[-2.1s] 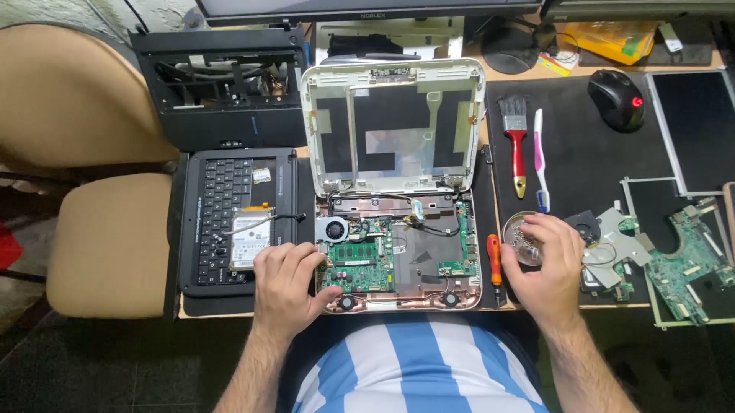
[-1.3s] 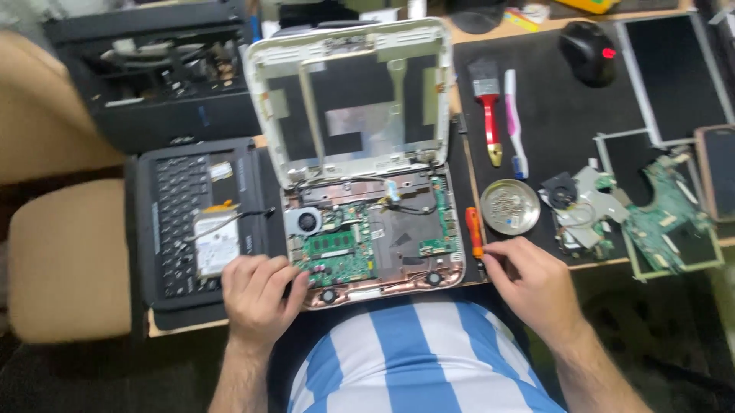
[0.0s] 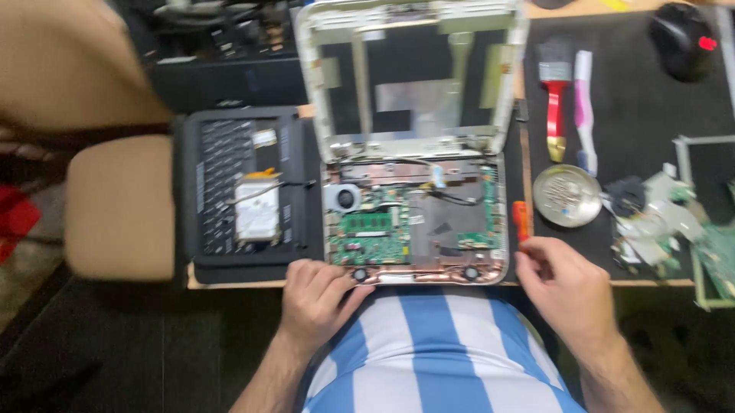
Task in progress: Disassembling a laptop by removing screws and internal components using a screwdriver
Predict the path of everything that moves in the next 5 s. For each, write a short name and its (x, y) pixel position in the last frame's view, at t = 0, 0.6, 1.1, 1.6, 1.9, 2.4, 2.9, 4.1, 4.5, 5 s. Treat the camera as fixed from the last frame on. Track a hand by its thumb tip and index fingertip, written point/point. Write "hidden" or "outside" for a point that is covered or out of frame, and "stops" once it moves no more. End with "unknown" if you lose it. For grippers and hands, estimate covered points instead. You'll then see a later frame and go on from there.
black palmrest cover: (218, 46) (218, 46) (218, 46) (218, 46) (218, 46) (218, 46) (218, 46) (218, 46) (215, 40) (112, 26)
left hand: (374, 287)/(352, 283) (282, 236)/(262, 233) (235, 212)/(234, 203) (253, 194)/(247, 182) (273, 150)/(268, 129) (276, 153)/(267, 134) (251, 166)/(249, 157) (182, 90)/(124, 72) (183, 95)/(156, 73) (100, 109)/(64, 94)
right hand: (523, 258)/(522, 248) (488, 245)/(493, 267) (463, 255)/(471, 243) (454, 262)/(461, 248) (450, 264)/(456, 250) (451, 262)/(456, 254) (457, 264)/(463, 262) (479, 271)/(468, 266) (476, 267)/(470, 269) (469, 266)/(463, 269)

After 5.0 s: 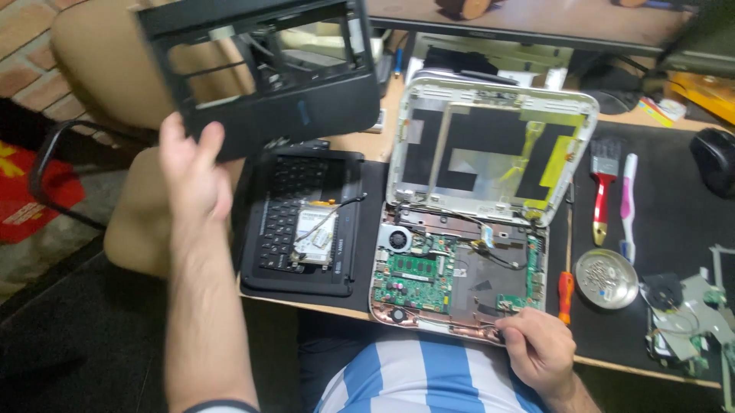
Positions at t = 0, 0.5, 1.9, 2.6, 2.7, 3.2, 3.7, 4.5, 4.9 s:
black palmrest cover: (262, 69) (421, 245) (461, 325) (466, 330) (472, 329) (508, 323) (460, 300) (468, 286) (464, 284)
left hand: (217, 125)/(192, 108) (342, 284)/(329, 251) (418, 233)/(413, 230) (442, 209)/(445, 210) (450, 194)/(445, 203) (444, 182)/(440, 183) (448, 236)/(441, 229) (459, 262)/(454, 269) (460, 270)/(452, 266)
right hand: (507, 326)/(498, 328) (489, 370)/(503, 345) (474, 406)/(469, 334) (485, 412)/(477, 338) (495, 412)/(488, 340) outside/(525, 338) (477, 376)/(470, 311) (473, 363)/(475, 303) (470, 359)/(472, 301)

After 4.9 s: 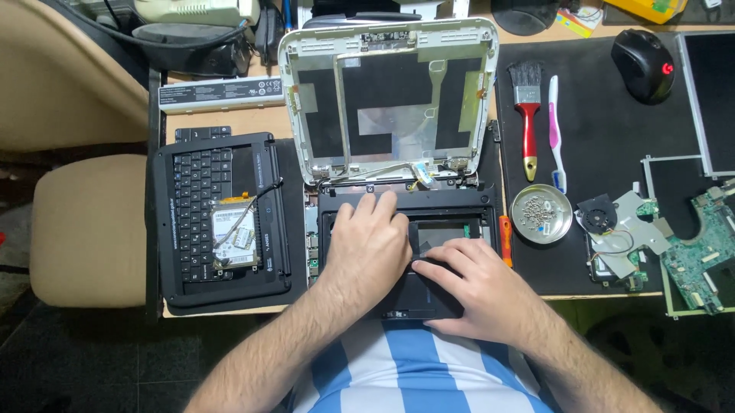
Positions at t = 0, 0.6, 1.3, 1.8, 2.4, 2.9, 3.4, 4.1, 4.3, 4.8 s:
black palmrest cover: (407, 250) (398, 241) (396, 241) (394, 241) (398, 240) (395, 240) (397, 240) stops
left hand: (401, 236)/(392, 234) (394, 240)/(390, 229) (394, 243)/(390, 234) (396, 241)/(390, 235) (344, 205)/(343, 206) (316, 182)/(302, 155) (312, 182)/(303, 160) (318, 296)/(306, 272) (319, 295)/(305, 265) (321, 291)/(312, 261)
right hand: (426, 323)/(417, 265) (423, 311)/(407, 257) (421, 312)/(404, 257) (419, 315)/(403, 258) (419, 312)/(402, 254) (417, 313)/(400, 255) (417, 313)/(400, 254) (507, 270)/(508, 256) (489, 284)/(489, 256) (495, 281)/(496, 243)

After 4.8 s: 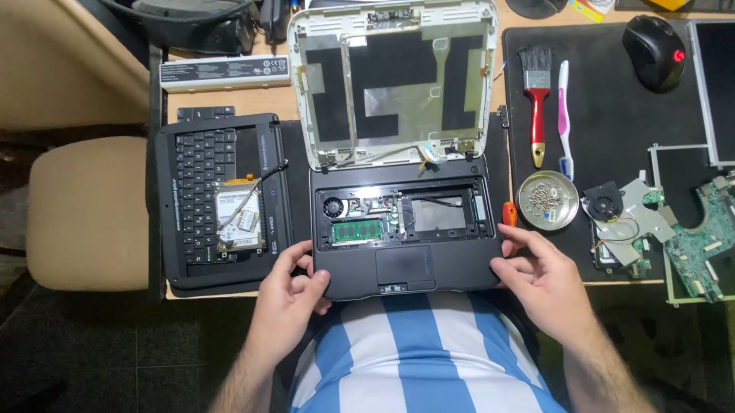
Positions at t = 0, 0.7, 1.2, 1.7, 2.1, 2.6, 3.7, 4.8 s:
white open laptop chassis: (397, 166) (397, 162) (394, 164) (397, 181) (392, 165) (396, 177) (405, 213) (397, 171)
black palmrest cover: (403, 227) (403, 226) (400, 230) (404, 250) (401, 232) (402, 242) (408, 279) (401, 234)
left hand: (323, 274)/(313, 244) (337, 260)/(344, 240) (337, 274)/(336, 236) (345, 293)/(335, 246) (345, 274)/(319, 224) (319, 265)/(325, 216) (307, 216)/(319, 197) (345, 278)/(311, 221)
right hand: (498, 265)/(499, 227) (500, 245)/(490, 224) (490, 243)/(469, 231) (493, 229)/(464, 212) (462, 277)/(468, 213) (459, 287)/(474, 218) (472, 216)/(474, 192) (458, 255)/(491, 195)

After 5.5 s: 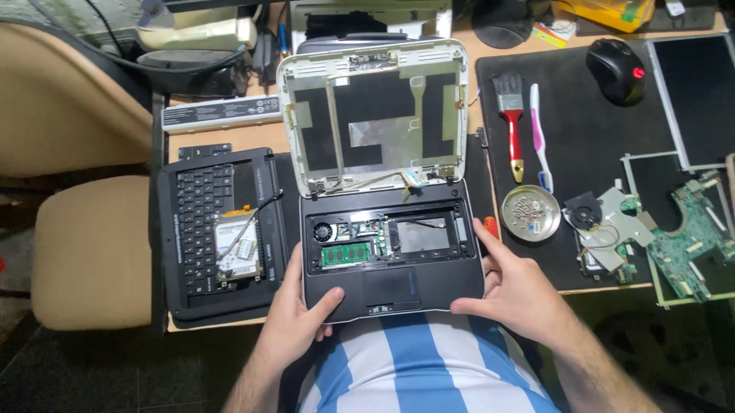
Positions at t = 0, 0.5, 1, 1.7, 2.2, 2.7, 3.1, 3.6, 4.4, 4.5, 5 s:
orange-handled screwdriver: (491, 228) (491, 228) (491, 228) (491, 228) (491, 228) (491, 228) (491, 240) (502, 258) (429, 244) stops
left hand: (339, 290)/(298, 241) (351, 285)/(301, 235) (365, 298)/(363, 284) (370, 289)/(367, 279) (386, 256)/(376, 237) (384, 260)/(377, 247) stops
right hand: (453, 311)/(477, 219) (450, 307)/(478, 220) (451, 307)/(444, 270) (440, 293)/(441, 284) (417, 260)/(402, 232) (458, 252)/(452, 224) (484, 264)/(496, 232) (496, 279)/(491, 244) (421, 245)/(428, 229) stops

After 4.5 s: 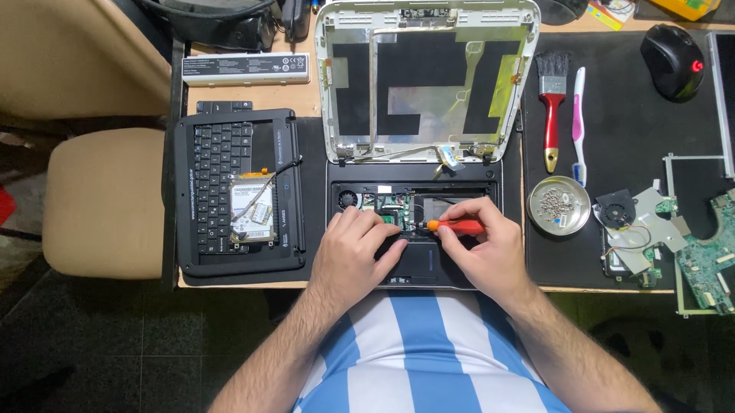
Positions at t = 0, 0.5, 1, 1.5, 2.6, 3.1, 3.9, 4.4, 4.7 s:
orange-handled screwdriver: (455, 227) (453, 226) (464, 221) (461, 209) (451, 215) (453, 216) (449, 219) (454, 217) (455, 217)
right hand: (443, 228)/(452, 212) (441, 231)/(448, 213) (444, 228)/(458, 207) (438, 211)/(446, 204) (428, 218)/(439, 206) (428, 217)/(440, 207) (425, 222)/(436, 210) (428, 218)/(440, 208) (430, 219)/(442, 210)

